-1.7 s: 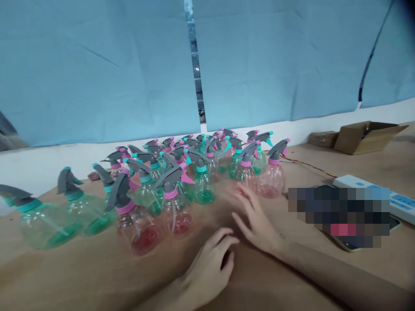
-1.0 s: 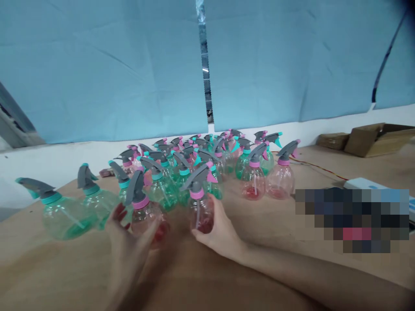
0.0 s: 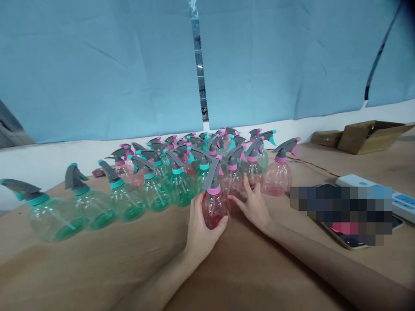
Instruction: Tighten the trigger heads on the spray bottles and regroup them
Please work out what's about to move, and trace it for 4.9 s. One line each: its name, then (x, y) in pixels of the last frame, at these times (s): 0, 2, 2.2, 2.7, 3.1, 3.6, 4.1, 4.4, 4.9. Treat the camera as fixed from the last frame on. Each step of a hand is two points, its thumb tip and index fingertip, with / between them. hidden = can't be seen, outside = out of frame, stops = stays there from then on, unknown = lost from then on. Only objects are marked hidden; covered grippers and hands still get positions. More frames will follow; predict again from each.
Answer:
pink spray bottle: (215, 202) (279, 182) stops
green spray bottle: (204, 175) (207, 179) (208, 180) (207, 212) (209, 216) (209, 218) stops
left hand: (221, 216)/(207, 192) (212, 165)/(190, 150) (210, 167)/(193, 152) (203, 179)/(205, 167) (208, 192)/(213, 180) (207, 191)/(212, 185) (212, 197)/(219, 197) (211, 195)/(218, 188) (210, 194)/(220, 182)
right hand: (230, 195)/(244, 174) (231, 220)/(225, 203) (232, 218)/(226, 201) (227, 238)/(227, 197) (228, 257)/(221, 211) (228, 257)/(221, 210) (231, 264)/(221, 210) (231, 262)/(221, 210) (231, 260)/(223, 212)

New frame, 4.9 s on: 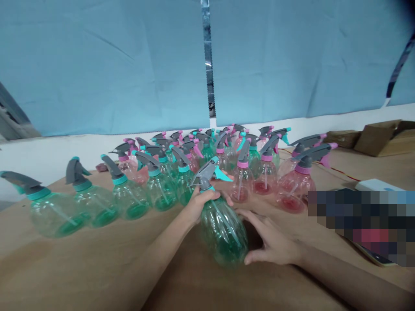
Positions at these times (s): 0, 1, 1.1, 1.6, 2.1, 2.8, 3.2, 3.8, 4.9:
green spray bottle: (222, 223) (221, 205) (224, 204) (218, 182) (216, 178) stops
green spray bottle: (186, 180) (186, 180) (186, 180) (186, 180) (186, 180) (189, 182) (189, 186) (209, 218) (220, 227)
left hand: (220, 194)/(230, 182) (228, 184)/(225, 185) (229, 188)/(223, 179) (225, 195)/(205, 177) (215, 198)/(210, 176) (196, 170)/(171, 151) (193, 174)/(176, 152) (214, 199)/(212, 199) (217, 197)/(220, 189)
right hand: (242, 268)/(232, 214) (242, 233)/(235, 207) (244, 229)/(236, 205) (243, 233)/(233, 210) (242, 233)/(232, 213) (242, 235)/(229, 228) (241, 239)/(226, 227) (240, 240)/(227, 218) (240, 257)/(228, 223)

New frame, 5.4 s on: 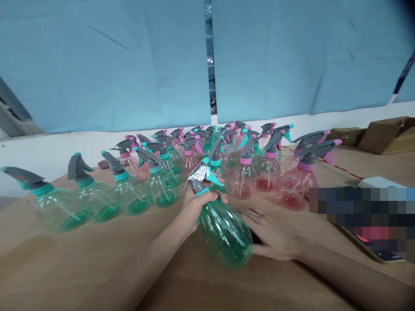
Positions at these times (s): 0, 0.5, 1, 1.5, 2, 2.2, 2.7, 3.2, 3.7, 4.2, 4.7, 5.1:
green spray bottle: (222, 224) (223, 221) (224, 227) (193, 203) (189, 181) (189, 180) (188, 171) stops
green spray bottle: (161, 182) (161, 182) (161, 182) (161, 182) (161, 182) (161, 182) (161, 182) (162, 184) (182, 196) (215, 217) (217, 219) (218, 219)
left hand: (219, 195)/(222, 184) (218, 193)/(222, 183) (223, 198)/(223, 187) (200, 181)/(191, 164) (201, 186)/(180, 168) (201, 186)/(179, 168) (183, 179)/(171, 157) (168, 166)/(137, 148) unknown
right hand: (240, 253)/(229, 219) (241, 254)/(230, 219) (244, 265)/(229, 221) (241, 247)/(227, 220) (241, 244)/(227, 221) (241, 243)/(227, 221) (240, 241)/(227, 222) (240, 240)/(227, 222) (241, 240)/(228, 223) (241, 246)/(230, 216) stops

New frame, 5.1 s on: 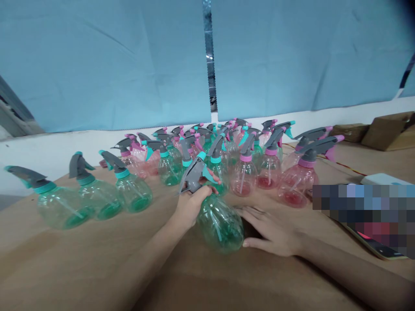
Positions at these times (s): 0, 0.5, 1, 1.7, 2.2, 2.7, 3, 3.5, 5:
green spray bottle: (217, 216) (217, 215) (218, 219) (218, 219) (218, 218) (211, 220) (168, 207) (163, 184) (164, 179)
left hand: (214, 187)/(216, 181) (214, 188)/(217, 181) (216, 192)/(214, 191) (215, 191)/(214, 189) (215, 191)/(217, 187) (212, 200)/(219, 193) (172, 182)/(164, 165) (170, 169)/(151, 152) (143, 158)/(122, 125)

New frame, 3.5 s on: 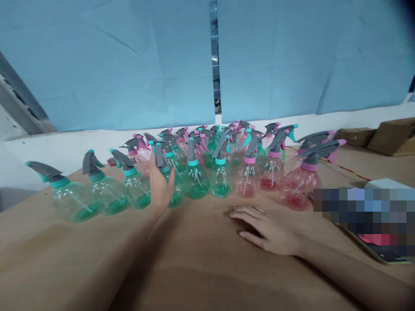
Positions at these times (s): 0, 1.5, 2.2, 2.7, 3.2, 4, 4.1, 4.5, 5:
green spray bottle: (137, 185) (148, 187) (214, 219) (219, 223) stops
left hand: (175, 169)/(158, 151) (151, 157)/(133, 126) (217, 184)/(217, 167) (214, 189)/(215, 173) (211, 188)/(211, 175) (212, 190)/(214, 181) (212, 192)/(215, 183) (212, 188)/(215, 174) (215, 191)/(218, 175)
right hand: (242, 235)/(230, 219) (242, 235)/(229, 218) (241, 238)/(231, 211) (239, 265)/(226, 215) (240, 253)/(229, 211) (239, 255)/(228, 209) (239, 255)/(228, 209) (239, 255)/(228, 209) (239, 260)/(227, 210)

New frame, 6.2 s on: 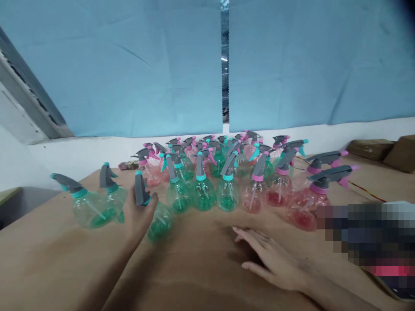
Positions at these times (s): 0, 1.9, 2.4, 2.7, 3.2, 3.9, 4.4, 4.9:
green spray bottle: (154, 215) (156, 194) stops
green spray bottle: (117, 200) (150, 251) (236, 233) (237, 231) (238, 235) stops
left hand: (156, 192)/(146, 179) (144, 214)/(152, 194) (219, 195)/(215, 185) (235, 206)/(236, 187) (242, 211)/(244, 200) (239, 211)/(242, 200) (239, 212)/(241, 198) (238, 214)/(238, 205)
right hand: (247, 264)/(234, 230) (244, 267)/(232, 231) (248, 278)/(244, 217) (253, 275)/(244, 217) (253, 287)/(242, 217) (253, 285)/(242, 219) unknown

